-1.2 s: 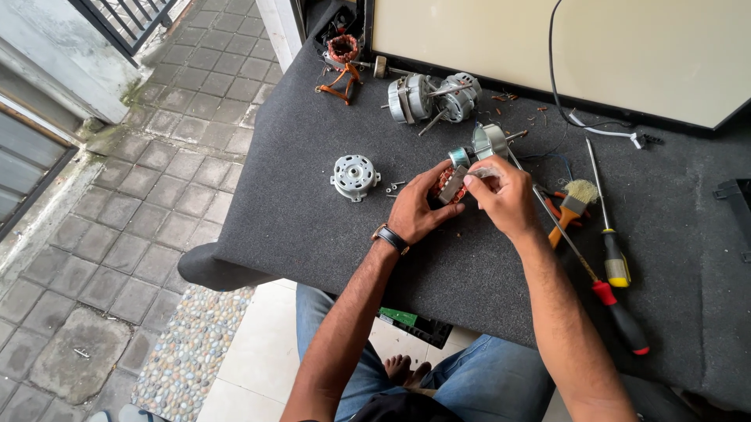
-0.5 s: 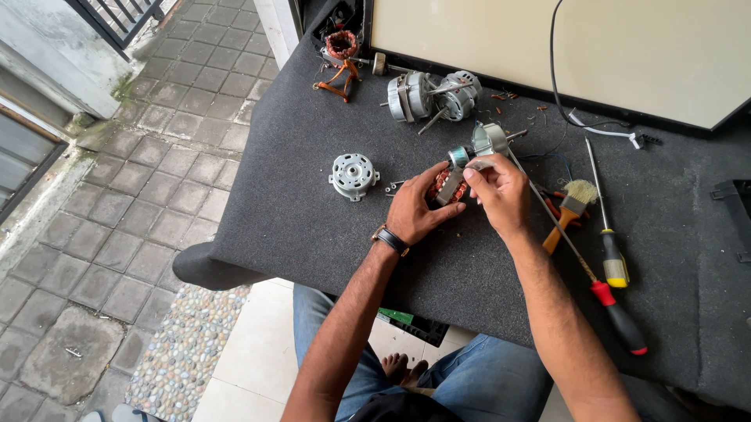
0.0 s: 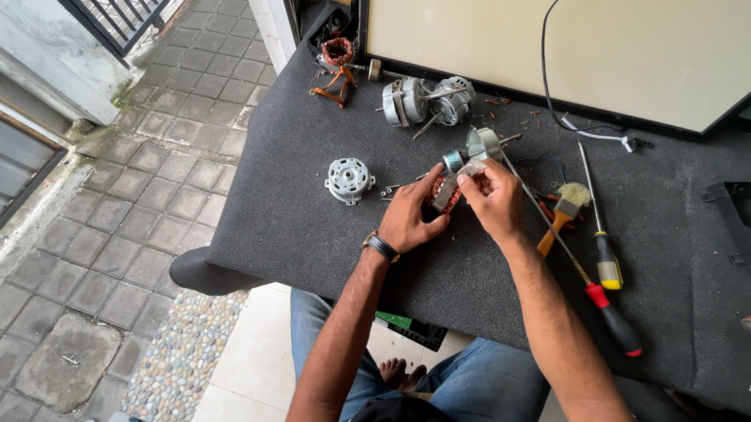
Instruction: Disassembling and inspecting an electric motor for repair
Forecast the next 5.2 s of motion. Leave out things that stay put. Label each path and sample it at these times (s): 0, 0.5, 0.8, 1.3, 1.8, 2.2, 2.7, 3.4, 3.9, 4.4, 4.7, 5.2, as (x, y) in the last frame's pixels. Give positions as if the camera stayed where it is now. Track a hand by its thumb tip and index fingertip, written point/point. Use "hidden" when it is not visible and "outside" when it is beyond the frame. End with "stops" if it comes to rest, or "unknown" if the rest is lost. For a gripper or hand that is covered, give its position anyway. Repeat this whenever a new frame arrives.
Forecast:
small translucent glue bottle: (474, 169) (475, 173) (469, 178) (468, 177) (469, 176) (472, 173) (473, 174) (469, 181) (469, 180) (462, 183) stops
right hand: (463, 176)/(463, 173) (466, 175)/(465, 179) (464, 177)/(464, 182) (461, 178)/(462, 182) (460, 178)/(462, 180) (461, 176)/(463, 178) (462, 177)/(463, 180) (460, 179)/(461, 182) (458, 179)/(460, 183) (455, 184)/(456, 188) stops

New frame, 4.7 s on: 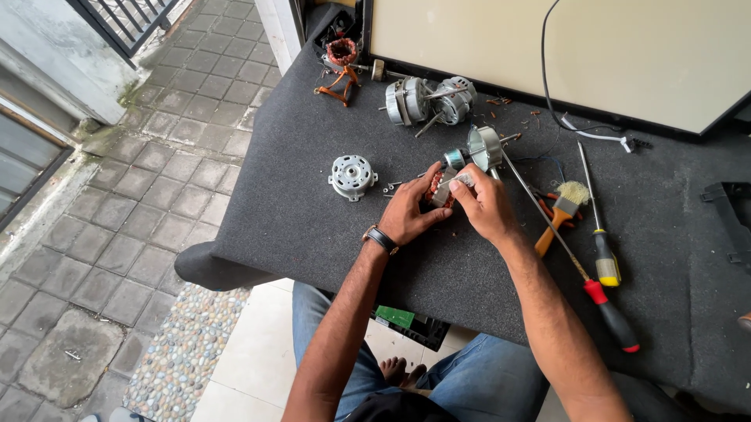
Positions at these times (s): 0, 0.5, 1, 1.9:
small translucent glue bottle: (464, 179) (465, 181) (482, 170) (470, 171)
right hand: (455, 180)/(457, 185) (454, 182)/(457, 186) (472, 173)/(475, 179) (460, 170)/(457, 169)

